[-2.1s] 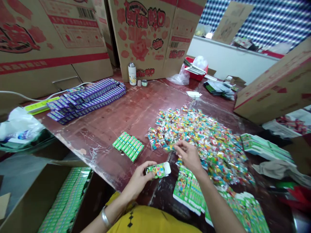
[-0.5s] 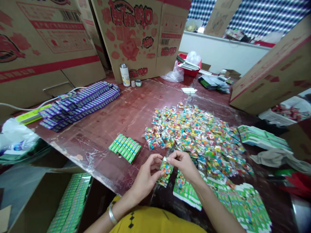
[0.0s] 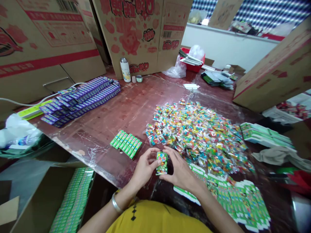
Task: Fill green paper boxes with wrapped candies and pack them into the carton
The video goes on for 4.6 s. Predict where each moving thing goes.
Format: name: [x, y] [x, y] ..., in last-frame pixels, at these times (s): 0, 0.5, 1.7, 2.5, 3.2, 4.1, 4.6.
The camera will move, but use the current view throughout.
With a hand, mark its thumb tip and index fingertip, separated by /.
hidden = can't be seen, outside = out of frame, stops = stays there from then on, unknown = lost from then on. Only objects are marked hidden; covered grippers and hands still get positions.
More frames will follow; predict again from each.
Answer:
green paper candy box: [162, 164] [141, 150] [139, 153] stops
green paper candy box: hidden hidden [182, 167] [169, 162] [169, 170] [168, 173] [167, 172]
left hand: [162, 160]/[160, 151] [143, 151]/[142, 149] [183, 181]/[180, 159] [169, 161]/[169, 157] [170, 166]/[166, 157] [169, 169]/[168, 156] [166, 165]/[162, 160]
right hand: [163, 177]/[163, 151] [181, 161]/[181, 150] [187, 158]/[189, 164] [174, 162]/[176, 164] [174, 159]/[176, 160] [171, 157]/[174, 160] [168, 185]/[165, 159]

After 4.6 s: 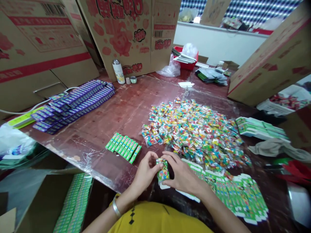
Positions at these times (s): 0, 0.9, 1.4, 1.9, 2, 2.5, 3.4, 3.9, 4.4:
green paper candy box: [163, 172] [156, 167] [158, 161] [164, 165] [164, 166] [164, 166] [157, 164] [138, 149] [137, 154]
wrapped colorful candy: [167, 139] [163, 137] [159, 148] hidden hidden hidden hidden hidden hidden
left hand: [162, 165]/[158, 160] [154, 173]/[156, 166] [159, 166]/[159, 159] [165, 167]/[162, 157] [165, 166]/[160, 156] [163, 169]/[161, 154] [154, 164]/[153, 153] [144, 154]/[143, 144] [180, 183]/[181, 163]
right hand: [165, 185]/[161, 159] [161, 140]/[162, 140] [160, 151]/[160, 154] [165, 156]/[165, 159] [166, 154]/[166, 155] [163, 154]/[166, 156] [156, 176]/[156, 155] [189, 162]/[187, 161] [185, 166]/[188, 161]

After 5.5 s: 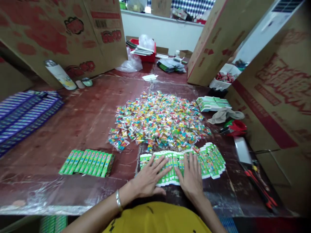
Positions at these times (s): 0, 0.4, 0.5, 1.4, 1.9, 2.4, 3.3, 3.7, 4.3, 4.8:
green paper candy box: hidden hidden hidden [141, 167] [134, 158] [134, 169] [137, 166] [136, 172] [135, 174] [136, 176]
left hand: [168, 196]/[174, 167] [153, 185]/[153, 162] [149, 184]/[145, 161] [147, 178]/[139, 159] [137, 169]/[137, 154] [135, 171]/[141, 162] [135, 167]/[135, 155] [133, 167]/[129, 160] [133, 170]/[133, 156] [135, 170]/[135, 162]
right hand: [178, 167]/[187, 154] [162, 164]/[157, 159] [152, 162]/[148, 158] [144, 155]/[146, 157] [149, 152]/[147, 145] [138, 168]/[141, 162] [140, 156]/[139, 154] [135, 158]/[138, 157] [135, 156]/[140, 160] [140, 162]/[140, 164]

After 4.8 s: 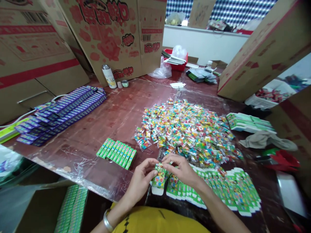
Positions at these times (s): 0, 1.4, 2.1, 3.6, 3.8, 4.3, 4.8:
green paper candy box: [159, 178] [165, 170] [161, 172] [134, 156] [133, 160] stops
green paper candy box: [154, 185] [154, 185] [154, 185] [154, 185] [154, 185] [160, 167] [157, 184]
left hand: [159, 171]/[159, 164] [162, 173]/[165, 163] [162, 172]/[158, 161] [137, 159]/[136, 152] [154, 171]/[150, 157] [168, 178]/[164, 159] [166, 190]/[170, 175]
right hand: [165, 165]/[164, 167] [170, 157]/[164, 158] [166, 160]/[166, 158] [172, 162]/[171, 160] [170, 163]/[172, 164] [172, 157]/[169, 158] [168, 181]/[170, 181]

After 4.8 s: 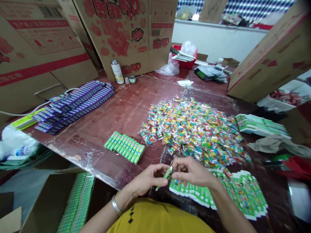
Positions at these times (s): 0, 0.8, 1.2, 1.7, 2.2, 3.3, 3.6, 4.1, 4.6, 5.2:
green paper candy box: [166, 175] [164, 160] [166, 168] [165, 170] [165, 171] [159, 160] [164, 161] [168, 159] [167, 168] [166, 170]
left hand: [171, 184]/[175, 171] [164, 162]/[157, 147] [166, 168]/[167, 158] [164, 166]/[162, 157] [164, 167]/[165, 157] [158, 169]/[159, 161] [164, 169]/[165, 162] [169, 166]/[168, 162] [170, 169]/[167, 160] [166, 170]/[163, 156]
right hand: [173, 176]/[174, 176] [170, 158]/[171, 149] [171, 159]/[170, 162] [168, 160]/[170, 159] [169, 157]/[170, 162] [171, 138]/[169, 130] [169, 150]/[166, 142] [177, 151]/[175, 149] [173, 160]/[171, 161] [167, 160]/[170, 160]

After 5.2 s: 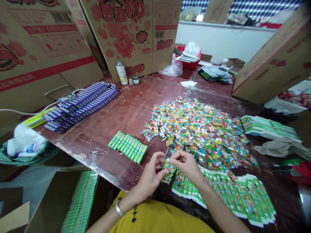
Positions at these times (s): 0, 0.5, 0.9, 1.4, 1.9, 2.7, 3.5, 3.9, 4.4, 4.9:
green paper candy box: [169, 171] [165, 166] [154, 153] [146, 155] stops
green paper candy box: hidden hidden [180, 176] [181, 174] [183, 167] [170, 162] [172, 168] [170, 171] [170, 172] [169, 174]
left hand: [168, 171]/[166, 157] [166, 165]/[165, 157] [155, 156]/[157, 151] [179, 188]/[180, 163] [184, 181]/[181, 158] [171, 160]/[172, 160] [171, 167]/[170, 157] [170, 167]/[165, 158] [171, 169]/[167, 157] [169, 170]/[169, 163]
right hand: [170, 160]/[173, 161] [166, 176]/[166, 157] [179, 166]/[179, 158] [182, 168]/[181, 159] [186, 154]/[188, 159] [176, 162]/[177, 164] [177, 158]/[178, 159] [175, 161]/[175, 162] [173, 156]/[176, 160] [175, 164]/[173, 165]

